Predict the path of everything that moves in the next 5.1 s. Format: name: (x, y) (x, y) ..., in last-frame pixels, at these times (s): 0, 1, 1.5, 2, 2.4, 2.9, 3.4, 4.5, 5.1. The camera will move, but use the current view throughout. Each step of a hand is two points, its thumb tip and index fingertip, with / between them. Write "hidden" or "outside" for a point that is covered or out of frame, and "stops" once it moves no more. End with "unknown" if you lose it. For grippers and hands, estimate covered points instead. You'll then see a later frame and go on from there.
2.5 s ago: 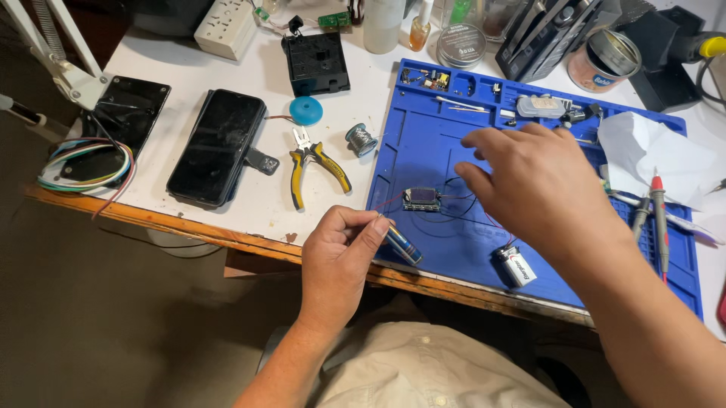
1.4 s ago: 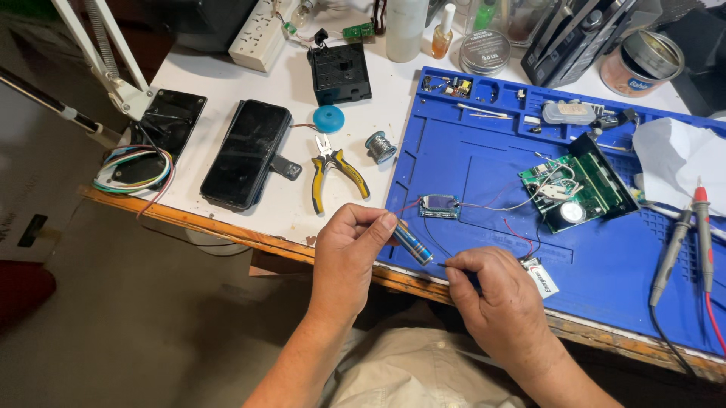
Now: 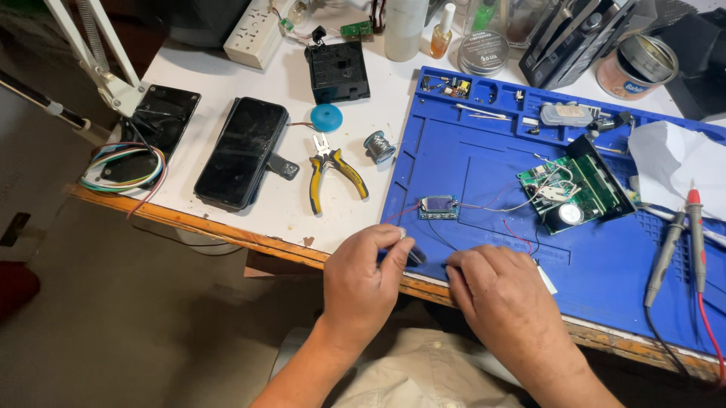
blue cylindrical battery: (411, 250) (422, 256) (417, 252) (414, 249) (420, 245) (419, 238) (419, 242) stops
left hand: (407, 242)/(398, 234) (407, 254)/(414, 243) (402, 245)/(410, 245) (400, 243)/(409, 240) (427, 260)/(413, 237) (419, 238)/(407, 243) (420, 243)/(411, 246) (391, 219)/(381, 229) (391, 219)/(381, 229)
right hand: (450, 272)/(451, 266) (421, 288)/(422, 278) (419, 285)/(419, 277) (420, 281)/(414, 269) (418, 283)/(421, 268) (424, 278)/(421, 263) (427, 280)/(419, 268) (439, 270)/(444, 265) (440, 271)/(445, 265)

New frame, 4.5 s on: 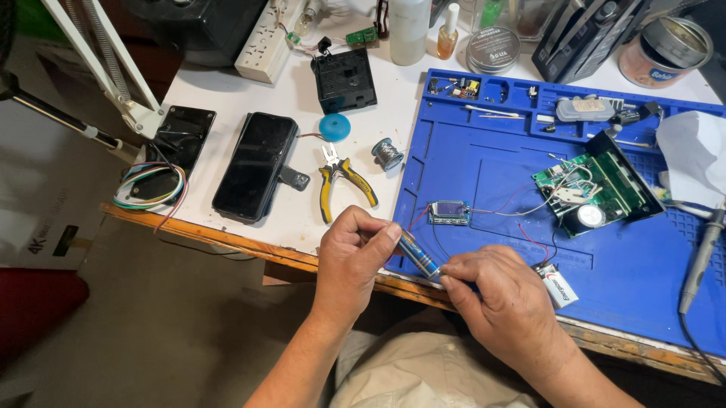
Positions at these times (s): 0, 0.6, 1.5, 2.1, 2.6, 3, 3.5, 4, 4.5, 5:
blue cylindrical battery: (416, 253) (417, 252) (416, 254) (416, 252) (425, 252) (465, 274) (517, 250) stops
9V battery with clip leads: (558, 287) (558, 287) (558, 287) (558, 287) (558, 287) (538, 303) (548, 294) (557, 286) stops
left hand: (395, 227)/(386, 238) (395, 227)/(386, 238) (397, 229)/(389, 236) (397, 226)/(388, 235) (410, 246)/(399, 243) (482, 310)/(475, 315) (469, 270)/(475, 262) (512, 248)/(506, 247) (497, 229)/(511, 224) (510, 239)/(519, 229)
right hand: (445, 277)/(450, 272) (446, 278)/(451, 272) (448, 277)/(451, 270) (448, 275)/(452, 269) (475, 289)/(476, 283) (525, 297)/(521, 286) (545, 278)/(542, 273) (572, 260)/(569, 251) (560, 255)/(554, 250) (548, 263)/(542, 258)

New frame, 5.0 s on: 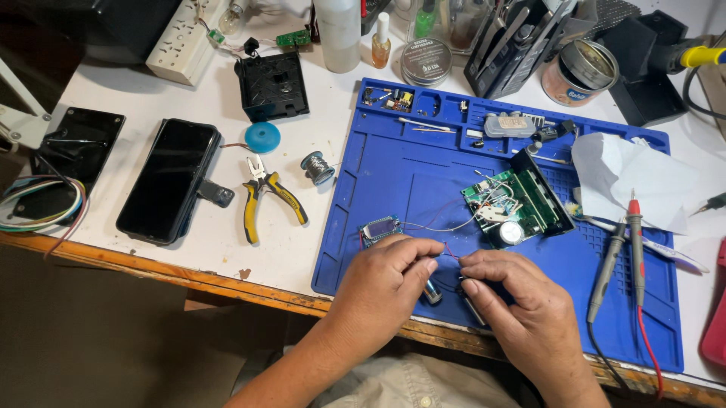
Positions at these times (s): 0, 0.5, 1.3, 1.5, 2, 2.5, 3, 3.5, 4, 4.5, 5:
left hand: (432, 260)/(442, 248) (391, 248)/(401, 237) (390, 292)/(393, 281) (391, 292)/(394, 277) (434, 271)/(442, 255) (456, 246)/(467, 232) (436, 252)/(444, 241) (440, 257)/(444, 252) (442, 260)/(445, 259) (440, 268)/(441, 265) (417, 297)/(418, 294)
right hand: (468, 283)/(463, 277) (468, 282)/(464, 276) (482, 273)/(480, 268) (483, 274)/(482, 269) (493, 250)/(488, 250) (471, 258)/(465, 249) (465, 261)/(459, 257) (464, 263)/(458, 257) (464, 263)/(457, 257) (462, 264)/(454, 260) (446, 262)/(442, 252)

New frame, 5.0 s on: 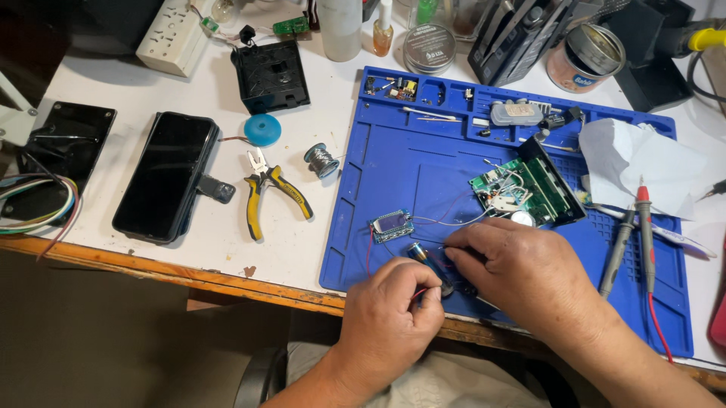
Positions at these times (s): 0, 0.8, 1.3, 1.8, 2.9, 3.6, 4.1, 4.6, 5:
left hand: (427, 290)/(429, 287) (408, 288)/(417, 294) (409, 293)/(415, 296) (418, 297)/(420, 303) (437, 322)/(436, 318) (434, 323)/(433, 319) (435, 324)/(435, 319) (437, 317)/(437, 319) (433, 314)/(434, 317)
right hand: (455, 254)/(451, 244) (441, 261)/(439, 255) (438, 263)/(434, 255) (439, 262)/(450, 268) (441, 265)/(436, 255) (454, 272)/(439, 267) (445, 269)/(453, 272) stops

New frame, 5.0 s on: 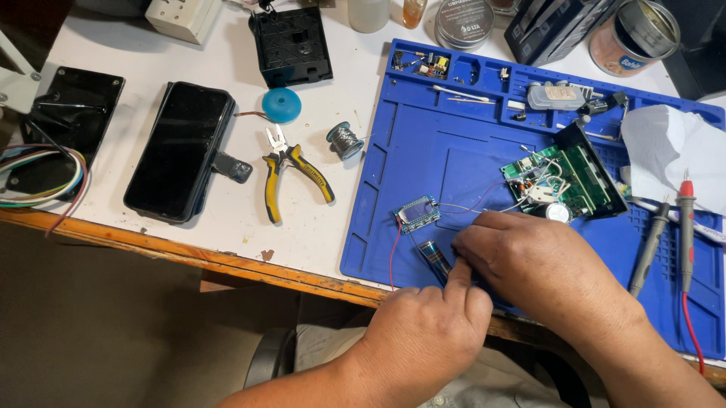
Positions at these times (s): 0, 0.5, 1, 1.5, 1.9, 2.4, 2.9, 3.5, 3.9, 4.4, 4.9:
blue cylindrical battery: (437, 263) (437, 263) (441, 265) (415, 261) (418, 273) (420, 259) (424, 268) (437, 271) (436, 272) (430, 270) (424, 267)
left hand: (460, 307)/(462, 310) (405, 269)/(402, 266) (393, 273)/(398, 262) (376, 281)/(388, 268) (398, 285)/(401, 278) (387, 286)/(390, 276) (392, 294)/(395, 288) (423, 289)/(427, 281) (421, 281)/(422, 279) (408, 282)/(428, 278) (415, 281)/(413, 280)
right hand: (470, 258)/(479, 263) (517, 239)/(521, 207) (444, 306)/(464, 276) (416, 293)/(428, 260) (407, 288)/(414, 254) (420, 290)/(431, 258) (414, 285)/(414, 255) (435, 289)/(423, 252) (431, 288)/(427, 256) stops

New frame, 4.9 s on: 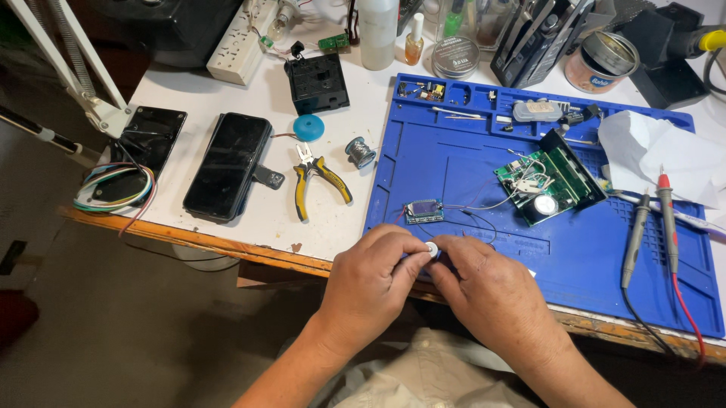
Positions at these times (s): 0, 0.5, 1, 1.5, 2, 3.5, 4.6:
blue cylindrical battery: (432, 252) (430, 252) (430, 254) (419, 251) (422, 251) (406, 246) (406, 248)
left hand: (422, 253)/(420, 253) (413, 249)/(424, 247) (430, 251)/(423, 253) (420, 247)/(402, 260) (419, 245)/(412, 249) (383, 227)/(380, 231) (382, 228)/(381, 234)
right hand: (437, 270)/(435, 246) (436, 269)/(434, 251) (443, 269)/(435, 243) (496, 218)/(497, 213) (491, 222)/(493, 221) (446, 268)/(446, 264) (446, 268)/(447, 264)

